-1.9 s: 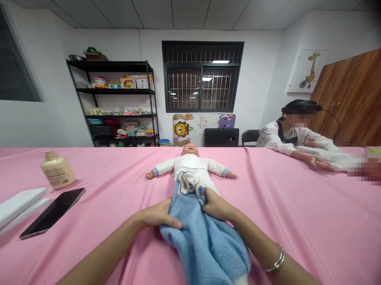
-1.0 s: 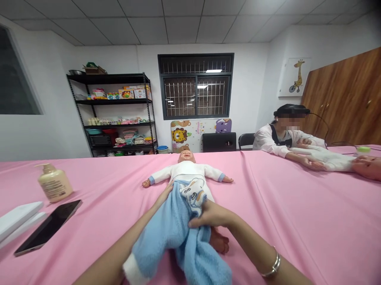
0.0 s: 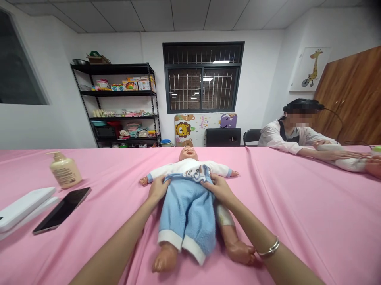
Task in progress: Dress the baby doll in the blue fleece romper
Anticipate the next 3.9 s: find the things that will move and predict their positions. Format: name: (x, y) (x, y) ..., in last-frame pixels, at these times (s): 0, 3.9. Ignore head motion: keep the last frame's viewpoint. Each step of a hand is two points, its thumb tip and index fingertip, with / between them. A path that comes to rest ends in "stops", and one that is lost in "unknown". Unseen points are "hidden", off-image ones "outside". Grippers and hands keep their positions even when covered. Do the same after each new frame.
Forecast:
blue fleece romper: (188, 204) (198, 201)
left hand: (171, 178)/(171, 176) (192, 188)/(199, 174)
right hand: (199, 184)/(198, 179) (211, 177)/(201, 179)

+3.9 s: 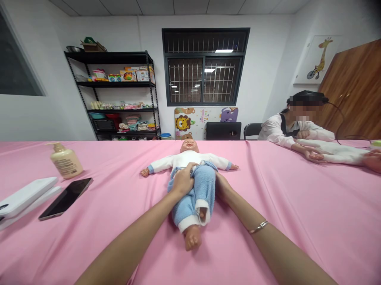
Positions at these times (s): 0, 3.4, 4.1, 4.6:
blue fleece romper: (196, 190) (189, 194) (189, 193) (192, 194)
right hand: (210, 168)/(200, 170) (209, 174)/(206, 174) (208, 174)/(207, 179) (212, 184)/(207, 181)

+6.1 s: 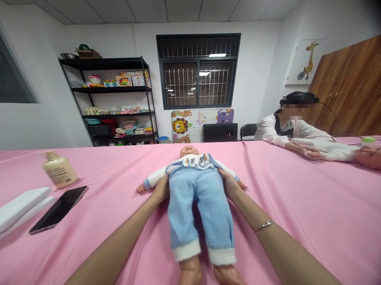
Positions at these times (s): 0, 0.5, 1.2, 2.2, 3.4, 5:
blue fleece romper: (198, 194) (199, 198) (200, 203) (199, 203) (192, 221) (196, 204)
baby doll in white top with blue cuffs: (193, 166) (195, 171) (192, 172) (192, 172) (197, 177) (192, 174)
right hand: (215, 167)/(209, 164) (218, 168)/(216, 166) (216, 174)/(218, 172) (218, 172)/(213, 166) (158, 155)/(158, 149) (177, 158)/(182, 162)

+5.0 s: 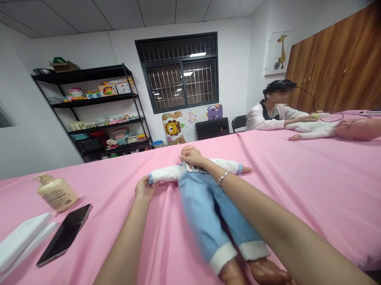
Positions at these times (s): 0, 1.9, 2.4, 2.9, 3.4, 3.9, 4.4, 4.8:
blue fleece romper: (207, 199) (212, 202) (212, 202) (213, 201) (211, 203) (214, 204) (217, 207) (209, 202)
right hand: (181, 158)/(186, 161) (220, 167)/(221, 171) (226, 160)/(222, 162) (221, 168)/(214, 158) (221, 165)/(218, 165) (219, 159)/(218, 161) (207, 164)/(205, 164) (221, 171)/(216, 159)

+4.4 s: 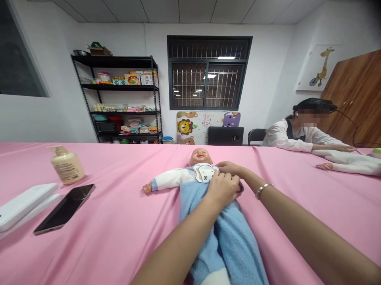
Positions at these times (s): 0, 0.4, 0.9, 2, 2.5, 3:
blue fleece romper: (219, 222) (212, 215) (211, 215) (213, 208) (216, 209) (212, 210)
left hand: (242, 193)/(235, 183) (211, 152)/(205, 161) (196, 175)/(193, 183) (191, 187)/(193, 182) (192, 188)/(196, 186) (186, 179)/(187, 180)
right hand: (217, 172)/(214, 172) (231, 183)/(227, 169) (232, 182)/(236, 188) unknown

